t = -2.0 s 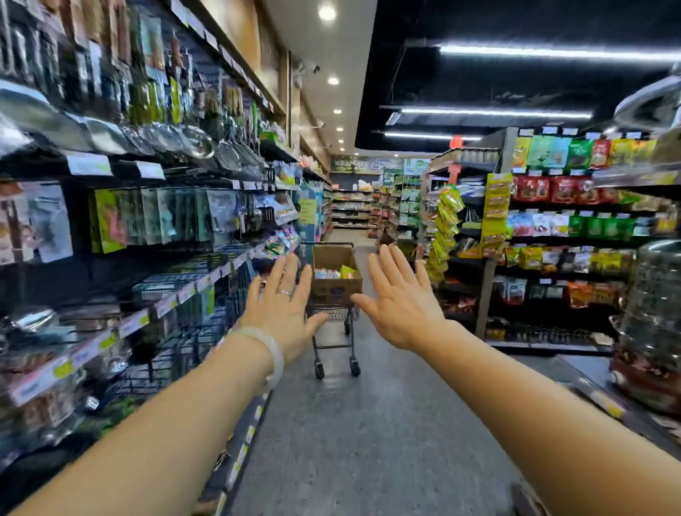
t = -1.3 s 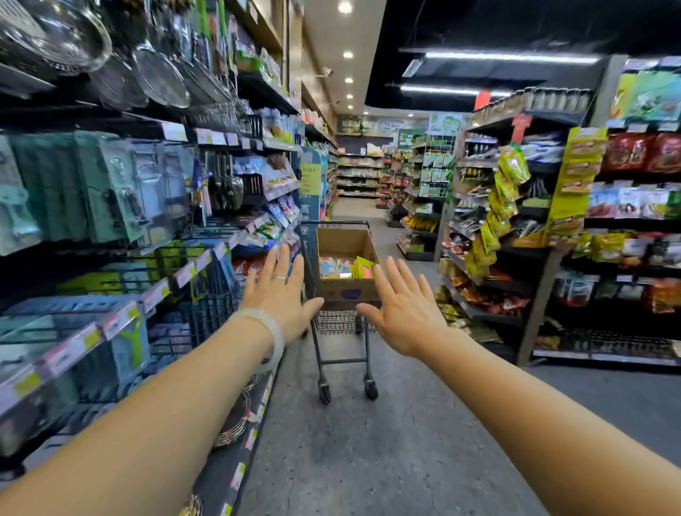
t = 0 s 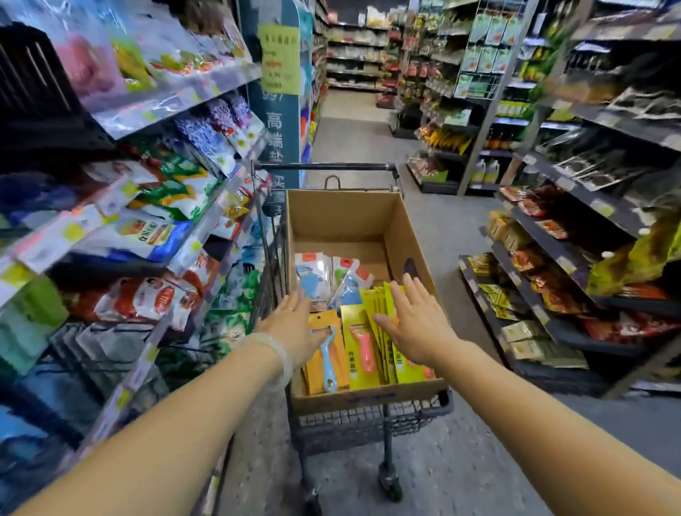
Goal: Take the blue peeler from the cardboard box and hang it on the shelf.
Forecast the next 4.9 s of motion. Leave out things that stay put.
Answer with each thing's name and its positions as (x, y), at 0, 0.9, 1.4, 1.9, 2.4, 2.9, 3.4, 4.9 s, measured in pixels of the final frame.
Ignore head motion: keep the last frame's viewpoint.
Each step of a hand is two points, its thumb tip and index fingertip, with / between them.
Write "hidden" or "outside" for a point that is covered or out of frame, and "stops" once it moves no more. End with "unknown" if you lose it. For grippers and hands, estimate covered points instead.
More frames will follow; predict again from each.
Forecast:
blue peeler on yellow card: (326, 352) (326, 347) (327, 276) (287, 275) (289, 276) (308, 259) (285, 256) hidden
blue peeler on yellow card: hidden hidden (338, 327) (335, 355) (327, 346) (341, 243) (321, 236) hidden
left hand: (330, 324)/(308, 286) (327, 325)/(322, 309) (331, 287)/(313, 277) (285, 283)/(284, 274) (291, 280)/(286, 275) (300, 264)/(304, 261) (277, 263)/(274, 253) unknown
right hand: (375, 309)/(392, 274) (321, 334)/(319, 299) (333, 261)/(329, 247) (326, 318)/(326, 311) (320, 315)/(313, 304) (333, 224)/(328, 215) (313, 249)/(306, 246) unknown

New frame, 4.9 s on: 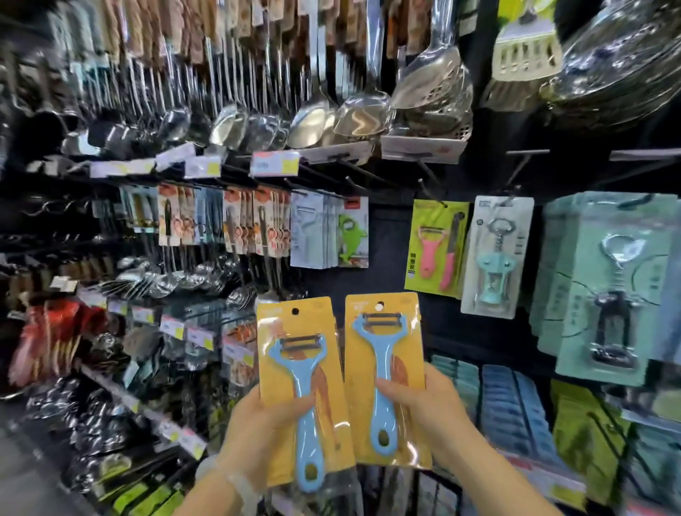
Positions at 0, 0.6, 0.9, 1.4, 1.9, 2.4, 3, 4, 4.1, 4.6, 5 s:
blue peeler on yellow card: (303, 388) (278, 299) (290, 287) (282, 291) (291, 291) (293, 287) (296, 287) (346, 267) (355, 249) (366, 248) (384, 233)
blue peeler on yellow card: (384, 378) (330, 254) (340, 232) (321, 233) (324, 232) (340, 231) (349, 239) (344, 194) hidden hidden hidden
left hand: (316, 408)/(310, 389) (285, 304)/(285, 292) (285, 291)/(292, 285) (272, 297)/(287, 292) (287, 297)/(295, 288) (290, 293)/(297, 285) (293, 293)/(297, 284) (330, 274)/(337, 259) (336, 256)/(342, 240) (353, 246)/(348, 238) (345, 275)/(336, 259)
right hand: (375, 385)/(379, 370) (322, 264)/(331, 251) (332, 239)/(341, 228) (322, 233)/(326, 224) (321, 226)/(330, 219) (333, 230)/(350, 216) (346, 236)/(356, 228) (339, 252)/(348, 232) (348, 236)/(358, 211) (361, 229)/(368, 201) (382, 235)/(410, 231)

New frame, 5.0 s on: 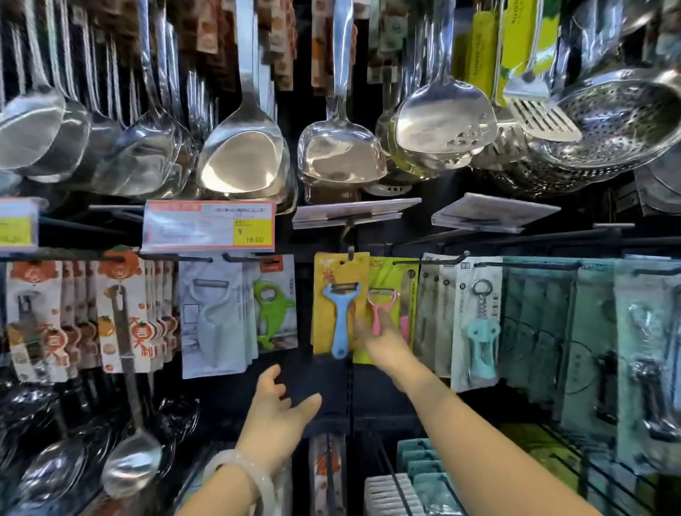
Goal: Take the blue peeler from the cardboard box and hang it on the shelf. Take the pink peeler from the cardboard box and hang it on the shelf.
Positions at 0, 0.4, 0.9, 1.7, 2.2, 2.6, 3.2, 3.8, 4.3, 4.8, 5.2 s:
left hand: (320, 391)/(283, 359) (455, 475)/(424, 395) outside unknown
right hand: (353, 314)/(375, 300) (454, 470)/(466, 415) outside unknown

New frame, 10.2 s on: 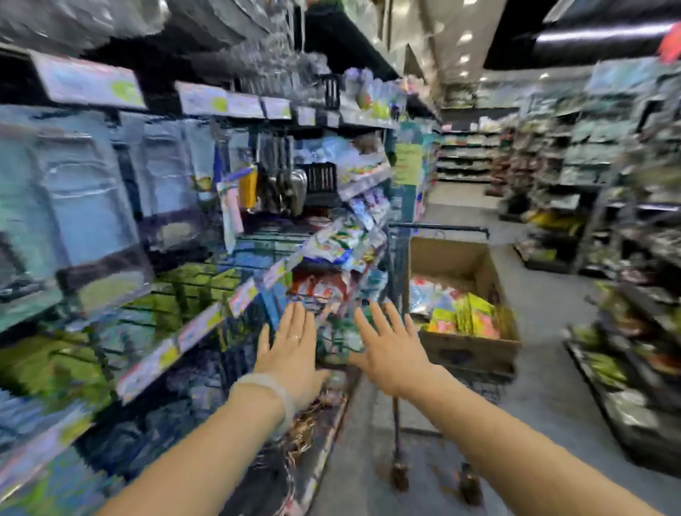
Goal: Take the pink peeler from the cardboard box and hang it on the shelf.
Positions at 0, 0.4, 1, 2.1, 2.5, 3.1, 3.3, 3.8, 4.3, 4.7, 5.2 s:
blue peeler on yellow card: hidden hidden (433, 293) (423, 313) (428, 258) (415, 263) (410, 277) (408, 283) (413, 278) (407, 271) (339, 345)
blue peeler on yellow card: hidden hidden hidden hidden hidden hidden hidden hidden (442, 263) (429, 266) (364, 325)
left hand: (333, 358)/(309, 303) (449, 342)/(432, 300) (425, 295)/(412, 273) (421, 307)/(403, 284) (432, 281)/(408, 268) (414, 275)/(410, 270) (411, 289)/(407, 284) (410, 292)/(403, 290) (414, 288)/(409, 284) (411, 273)/(403, 277) (373, 328)/(337, 345)
right hand: (347, 348)/(355, 300) (481, 339)/(491, 307) (446, 301)/(447, 293) (424, 314)/(416, 310) (428, 263)/(426, 257) (427, 302)/(428, 306) (420, 321)/(419, 325) (426, 325)/(426, 325) (444, 258)/(441, 263) (409, 253)/(409, 254) (352, 315)/(326, 298)

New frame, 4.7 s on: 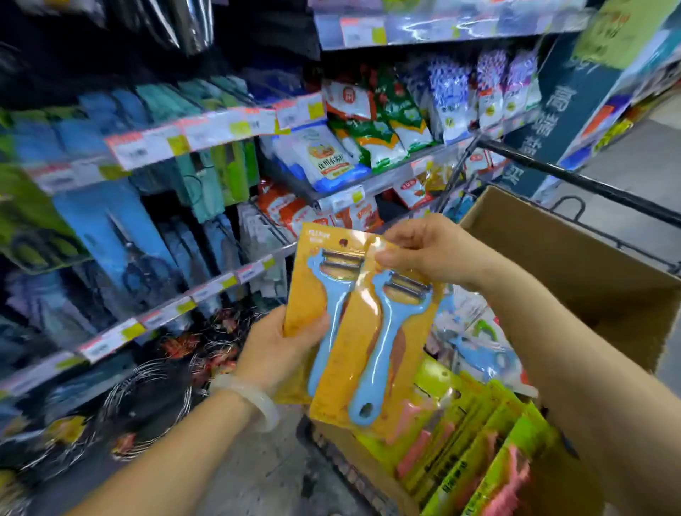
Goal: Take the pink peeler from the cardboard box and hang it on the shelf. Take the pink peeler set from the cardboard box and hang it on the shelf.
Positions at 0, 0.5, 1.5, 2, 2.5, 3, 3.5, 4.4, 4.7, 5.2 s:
blue peeler on yellow card: (381, 338) outside hidden hidden hidden hidden hidden hidden hidden hidden
right hand: (376, 260)/(380, 261) outside unknown

